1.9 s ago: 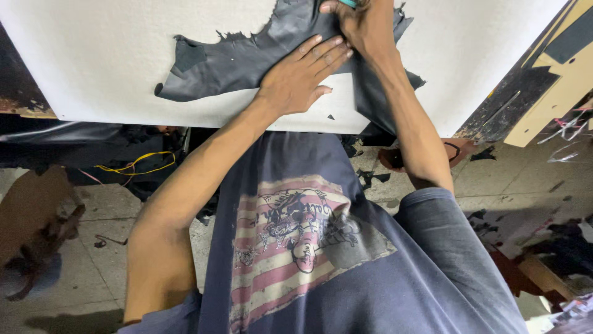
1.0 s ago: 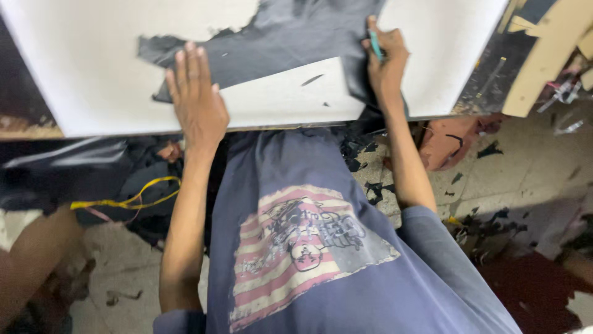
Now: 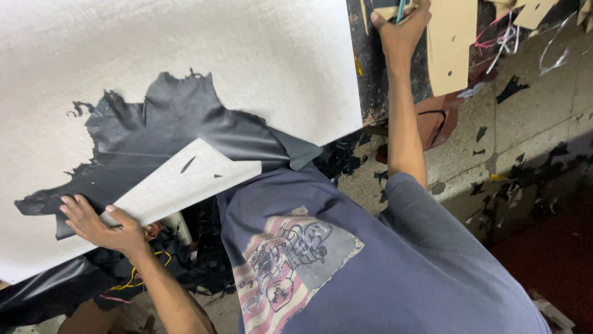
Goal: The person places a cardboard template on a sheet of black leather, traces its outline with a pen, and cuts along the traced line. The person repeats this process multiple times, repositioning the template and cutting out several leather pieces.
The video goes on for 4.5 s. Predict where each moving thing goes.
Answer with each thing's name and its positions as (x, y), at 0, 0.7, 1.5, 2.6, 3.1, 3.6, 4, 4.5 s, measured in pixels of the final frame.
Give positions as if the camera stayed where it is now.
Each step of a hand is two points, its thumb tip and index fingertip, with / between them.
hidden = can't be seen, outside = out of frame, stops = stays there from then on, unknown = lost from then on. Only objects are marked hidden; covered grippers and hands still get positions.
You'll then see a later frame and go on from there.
teal pen-like cutting knife: (400, 11) (435, 30) outside outside (286, 105) (231, 179) (208, 142) (67, 158)
black leather sheet: (181, 125) (177, 127) (166, 133) (160, 123) (127, 164) (69, 204) stops
small rectangular cardboard template with a hole: hidden hidden hidden outside (246, 82) (193, 181) (149, 173) (134, 147)
left hand: (105, 207)/(76, 197) (106, 204)/(78, 193) (110, 199)/(83, 186) (104, 193)/(80, 180) (98, 216)/(64, 211) (173, 227)/(153, 213) (129, 217)/(104, 203) (143, 185)/(112, 172)
right hand: (375, 16)/(412, 0) outside outside outside (263, 94)/(270, 98) (217, 182)/(220, 184) (193, 153)/(200, 144) (79, 171)/(67, 155)

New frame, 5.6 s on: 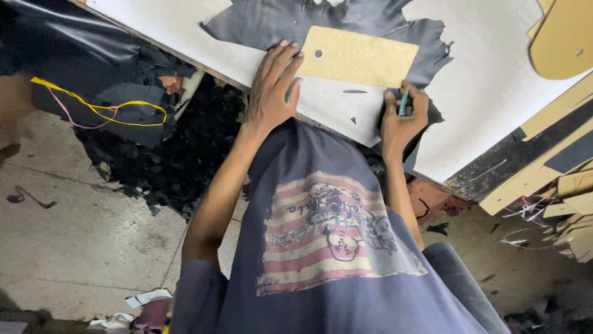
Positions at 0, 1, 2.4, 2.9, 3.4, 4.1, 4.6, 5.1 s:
teal pen-like cutting knife: (403, 102) (402, 97) outside (316, 5) (415, 77) (403, 122) (416, 119) (437, 123)
small rectangular cardboard template with a hole: (358, 58) (356, 52) (345, 41) (339, 44) (348, 58) (363, 83) (374, 82) (371, 84)
left hand: (297, 80)/(298, 52) (298, 65)/(300, 57) (328, 81)/(354, 51) (333, 108)/(338, 64) (340, 93)/(367, 56) (340, 79)/(386, 63) (344, 81)/(386, 57) (348, 96)/(375, 57)
right hand: (387, 92)/(401, 85) (388, 92)/(399, 85) outside (337, 42)/(330, 11) (412, 87)/(419, 73) (402, 135)/(411, 123) (379, 122)/(374, 99) (443, 132)/(441, 118)

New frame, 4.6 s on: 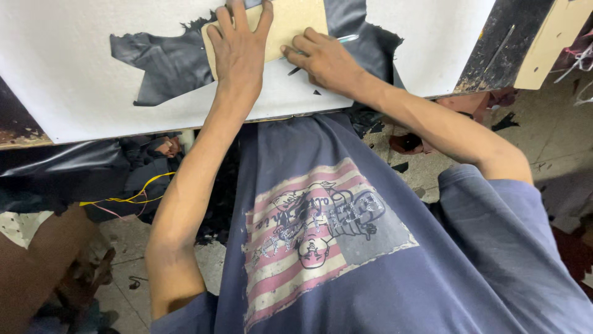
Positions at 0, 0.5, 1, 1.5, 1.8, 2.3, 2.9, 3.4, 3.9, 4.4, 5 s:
teal pen-like cutting knife: (343, 40) (355, 32) (409, 44) (530, 45) (488, 12) outside (341, 48) (311, 13) outside outside outside
black leather sheet: (352, 23) (352, 23) (352, 23) (345, 8) (335, 20) (336, 36) (321, 44) (334, 6) outside outside outside
small rectangular cardboard template with a hole: (273, 32) (272, 37) (336, 19) (545, 1) outside hidden hidden hidden hidden hidden hidden
rectangular black leather piece: hidden hidden (332, 56) (511, 9) outside hidden hidden hidden hidden hidden hidden
jagged black leather scrap: hidden hidden (217, 42) (192, 27) (170, 38) (143, 55) (183, 56) hidden hidden hidden hidden
left hand: (246, 51)/(262, 0) (261, 63)/(252, 9) (331, 67)/(343, 47) outside outside outside (223, 67)/(217, 63) outside (322, 126)/(333, 103) (66, 21)/(38, 17) (146, 41)/(137, 29)
right hand: (309, 68)/(285, 49) (370, 36)/(354, 24) (402, 44)/(391, 33) (529, 19)/(524, 25) outside outside (330, 67)/(346, 44) unknown

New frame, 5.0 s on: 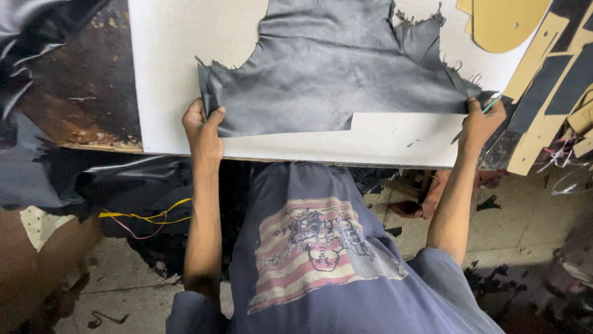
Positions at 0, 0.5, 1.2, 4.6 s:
teal pen-like cutting knife: (485, 109) (456, 132) (454, 127) (474, 150)
black leather sheet: (329, 74) (332, 102) (303, 99) (387, 117)
left hand: (224, 106)/(220, 98) (169, 126)/(159, 130) (377, 91)/(362, 68) (305, 108)/(301, 85)
right hand: (472, 101)/(479, 106) (439, 126)/(446, 134) (450, 112)/(450, 123) (473, 134)/(467, 136)

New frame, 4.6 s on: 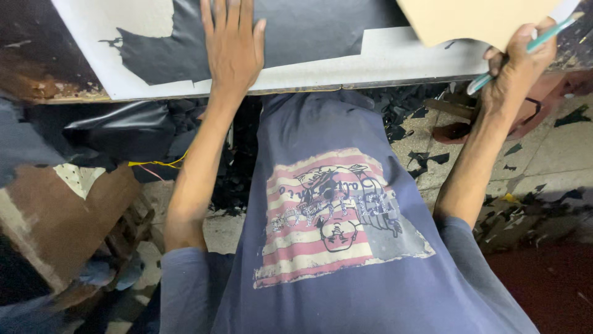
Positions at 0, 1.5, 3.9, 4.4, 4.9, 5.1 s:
teal pen-like cutting knife: (528, 48) (377, 15) hidden hidden outside (380, 15)
large curved cardboard template with handwriting: (473, 17) (299, 26) outside outside (284, 1) (291, 0)
left hand: (262, 23)/outside (269, 64)/(244, 21) outside outside (266, 31)/(238, 2) (276, 69)/(237, 43)
right hand: (530, 21)/(520, 26) (352, 2)/(373, 20) unknown

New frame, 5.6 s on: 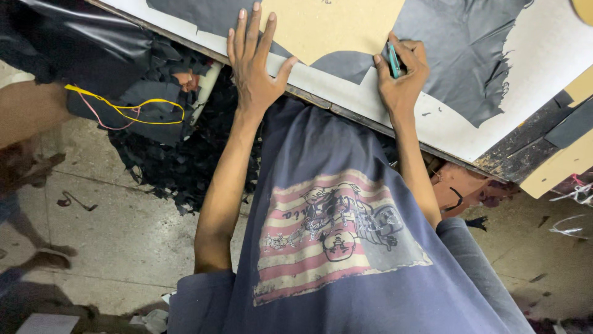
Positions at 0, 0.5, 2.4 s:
teal pen-like cutting knife: (393, 59) (414, 57) hidden
large curved cardboard template with handwriting: (329, 23) (339, 24) outside
left hand: (294, 58)/(269, 16) (306, 49)/(284, 7) (327, 23)/outside
right hand: (375, 58)/(389, 33) (407, 41)/(411, 21) outside

